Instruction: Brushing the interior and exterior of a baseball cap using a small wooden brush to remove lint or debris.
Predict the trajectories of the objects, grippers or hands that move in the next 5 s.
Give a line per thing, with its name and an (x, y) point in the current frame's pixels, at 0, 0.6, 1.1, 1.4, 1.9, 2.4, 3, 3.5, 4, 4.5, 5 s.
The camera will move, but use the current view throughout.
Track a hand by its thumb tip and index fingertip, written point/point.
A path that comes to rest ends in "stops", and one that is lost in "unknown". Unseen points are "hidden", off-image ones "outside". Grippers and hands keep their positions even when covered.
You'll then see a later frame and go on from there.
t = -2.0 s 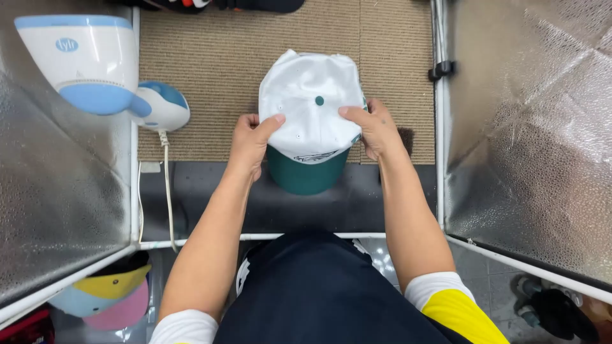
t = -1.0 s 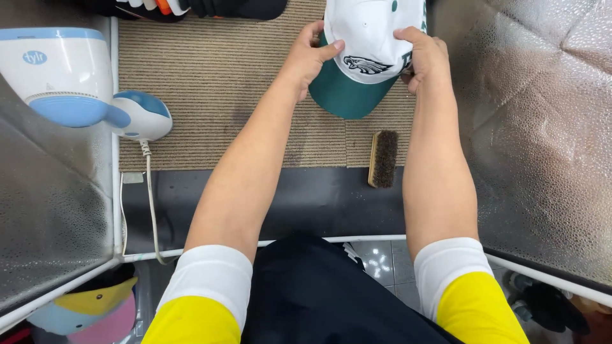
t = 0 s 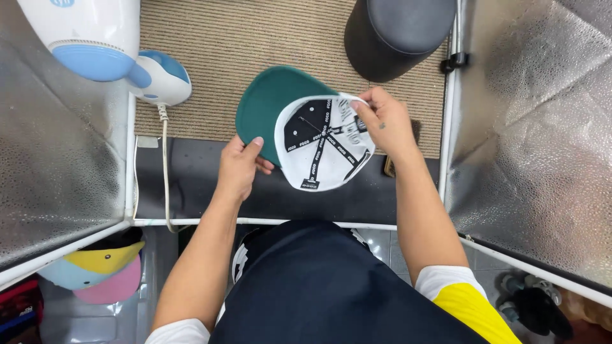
white baseball cap with green brim: (308, 132) (311, 130) (322, 122) (318, 136) (316, 136) (314, 142) (313, 136) (321, 142) (326, 131) (313, 134) (325, 122)
small wooden brush: (394, 162) (415, 136) (309, 124) (330, 71) (309, 99) (305, 90) (316, 88) (293, 122) (278, 145) (325, 75) (281, 142)
left hand: (258, 140)/(261, 139) (274, 153)/(270, 146) (295, 154)/(291, 145) (297, 162)/(292, 152) (285, 155)/(282, 151) (286, 168)/(281, 157) (288, 167)/(282, 157) (288, 170)/(282, 160) (290, 170)/(286, 163) (288, 165)/(281, 158) (287, 167)/(280, 159)
right hand: (357, 105)/(358, 103) (416, 117)/(440, 103) (325, 161)/(328, 112) (320, 98)/(349, 65) (313, 126)/(325, 90) (303, 117)/(319, 77) (310, 113)/(332, 75) (299, 146)/(300, 112) (292, 166)/(292, 137) (315, 98)/(342, 66) (290, 164)/(291, 131)

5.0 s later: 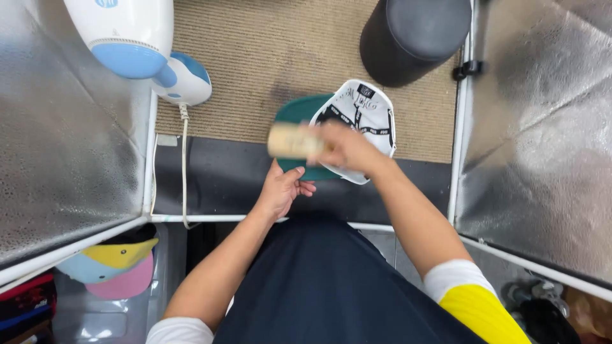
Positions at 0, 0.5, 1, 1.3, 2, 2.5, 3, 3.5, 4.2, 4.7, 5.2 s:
white baseball cap with green brim: (339, 124) (330, 135) (328, 137) (328, 138) (328, 137) (334, 141) (338, 131) (331, 141) (343, 129) (330, 146) (328, 138)
small wooden brush: (298, 142) (316, 97) (322, 87) (335, 83) (336, 88) (315, 111) (307, 152) (332, 86) (284, 144) (312, 108) (332, 87)
right hand: (305, 164)/(307, 132) (312, 123)/(329, 89) (320, 114)/(337, 83) (319, 117)/(337, 89) (326, 113)/(350, 79) (318, 134)/(325, 104) (315, 174)/(310, 139) (318, 122)/(333, 90) (291, 159)/(290, 127) (314, 137)/(332, 110) (323, 113)/(347, 85)

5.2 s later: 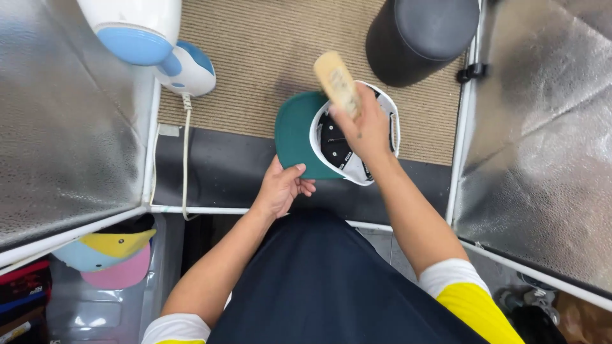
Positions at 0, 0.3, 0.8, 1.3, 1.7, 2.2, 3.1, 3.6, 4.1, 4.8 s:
white baseball cap with green brim: (332, 135) (329, 131) (331, 137) (338, 125) (329, 131) (338, 125) (340, 122) (331, 136) stops
small wooden brush: (338, 84) (334, 76) (310, 107) (301, 152) (333, 94) (303, 145) (299, 145) (327, 88) (319, 93) (347, 75)
right hand: (328, 110)/(353, 83) (324, 102)/(347, 69) (315, 131)/(325, 101) (313, 169)/(308, 137) (331, 120)/(348, 92) (314, 167)/(312, 133) (307, 164)/(308, 131) (322, 116)/(346, 89) (322, 117)/(341, 91) (336, 96)/(358, 75)

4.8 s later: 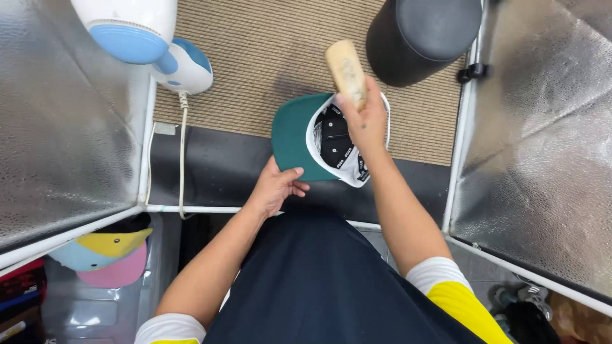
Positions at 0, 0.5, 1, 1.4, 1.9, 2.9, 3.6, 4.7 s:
white baseball cap with green brim: (328, 138) (327, 109) (304, 96) (301, 103) (301, 98) (297, 101) (304, 103) (306, 106)
small wooden brush: (347, 74) (374, 84) (327, 155) (358, 119) (325, 163) (345, 140) (370, 133) (370, 127)
left hand: (302, 170)/(295, 156) (290, 111)/(287, 111) (297, 135)/(303, 138) (300, 146)/(302, 152) (295, 132)/(299, 147) (292, 140)/(294, 149) (295, 143)/(300, 153) (296, 143)/(299, 155)
right hand: (335, 95)/(358, 74) (368, 112)/(395, 80) (322, 178)/(337, 147) (350, 139)/(371, 121) (328, 185)/(335, 152) (341, 160)/(357, 137) (358, 155)/(385, 136) (363, 149)/(379, 126)

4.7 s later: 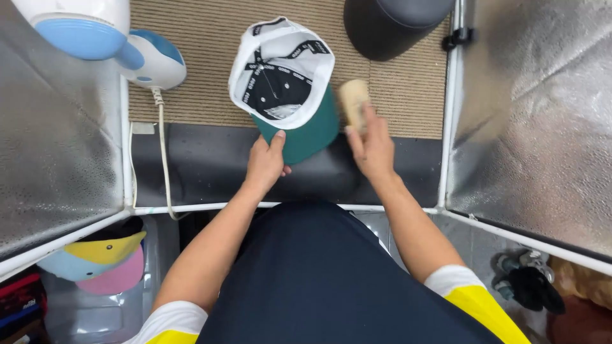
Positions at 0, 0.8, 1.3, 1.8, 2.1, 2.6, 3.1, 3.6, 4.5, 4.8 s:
white baseball cap with green brim: (286, 91) (289, 88) (295, 93) (285, 90) (314, 98) (309, 91) (304, 93) (312, 96) (308, 97) (305, 102)
small wooden brush: (356, 107) (315, 157) (336, 115) (369, 108) (305, 100) (311, 108) (323, 112) (287, 114) stops
left hand: (279, 131)/(284, 143) (278, 127)/(283, 139) (282, 130)/(287, 141) (278, 131)/(282, 143) (299, 145)/(296, 137) (295, 139)/(292, 137) (289, 140)/(286, 135) (292, 141)/(289, 134) (286, 141)/(285, 135) (284, 145)/(283, 138)
right hand: (350, 130)/(364, 104) (323, 178)/(319, 153) (334, 143)/(343, 116) (365, 127)/(378, 105) (315, 105)/(315, 86) (314, 119)/(320, 110) (327, 131)/(330, 119) (297, 131)/(296, 115) (300, 138)/(296, 118) (297, 133)/(293, 115)

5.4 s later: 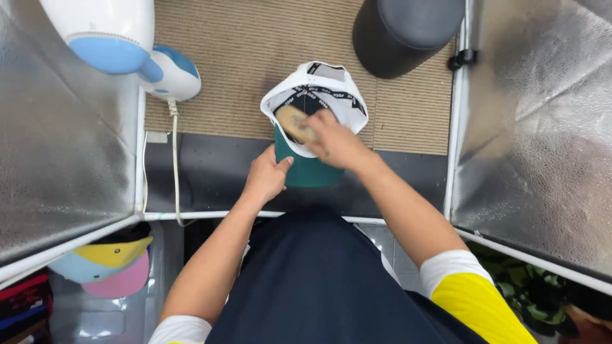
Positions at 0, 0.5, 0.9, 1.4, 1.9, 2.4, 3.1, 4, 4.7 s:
white baseball cap with green brim: (313, 118) (312, 115) (304, 120) (302, 118) (303, 122) (308, 114) (305, 121) (305, 107) (301, 116)
small wooden brush: (295, 124) (307, 95) (289, 120) (304, 99) (299, 109) (293, 104) (293, 116) (318, 97) (328, 100)
left hand: (289, 157)/(289, 152) (285, 152)/(284, 147) (278, 157)/(279, 152) (274, 154)/(274, 147) (277, 159)/(279, 153) (280, 157)/(279, 153) (278, 161)/(280, 160) (263, 145)/(264, 148) (253, 156)/(253, 158)
right hand: (309, 147)/(304, 126) (315, 119)/(316, 99) (300, 143)/(298, 124) (303, 121)/(311, 101) (309, 134)/(310, 116) (301, 130)/(307, 114) (306, 140)/(307, 126) (315, 112)/(327, 95) (325, 120)/(329, 105)

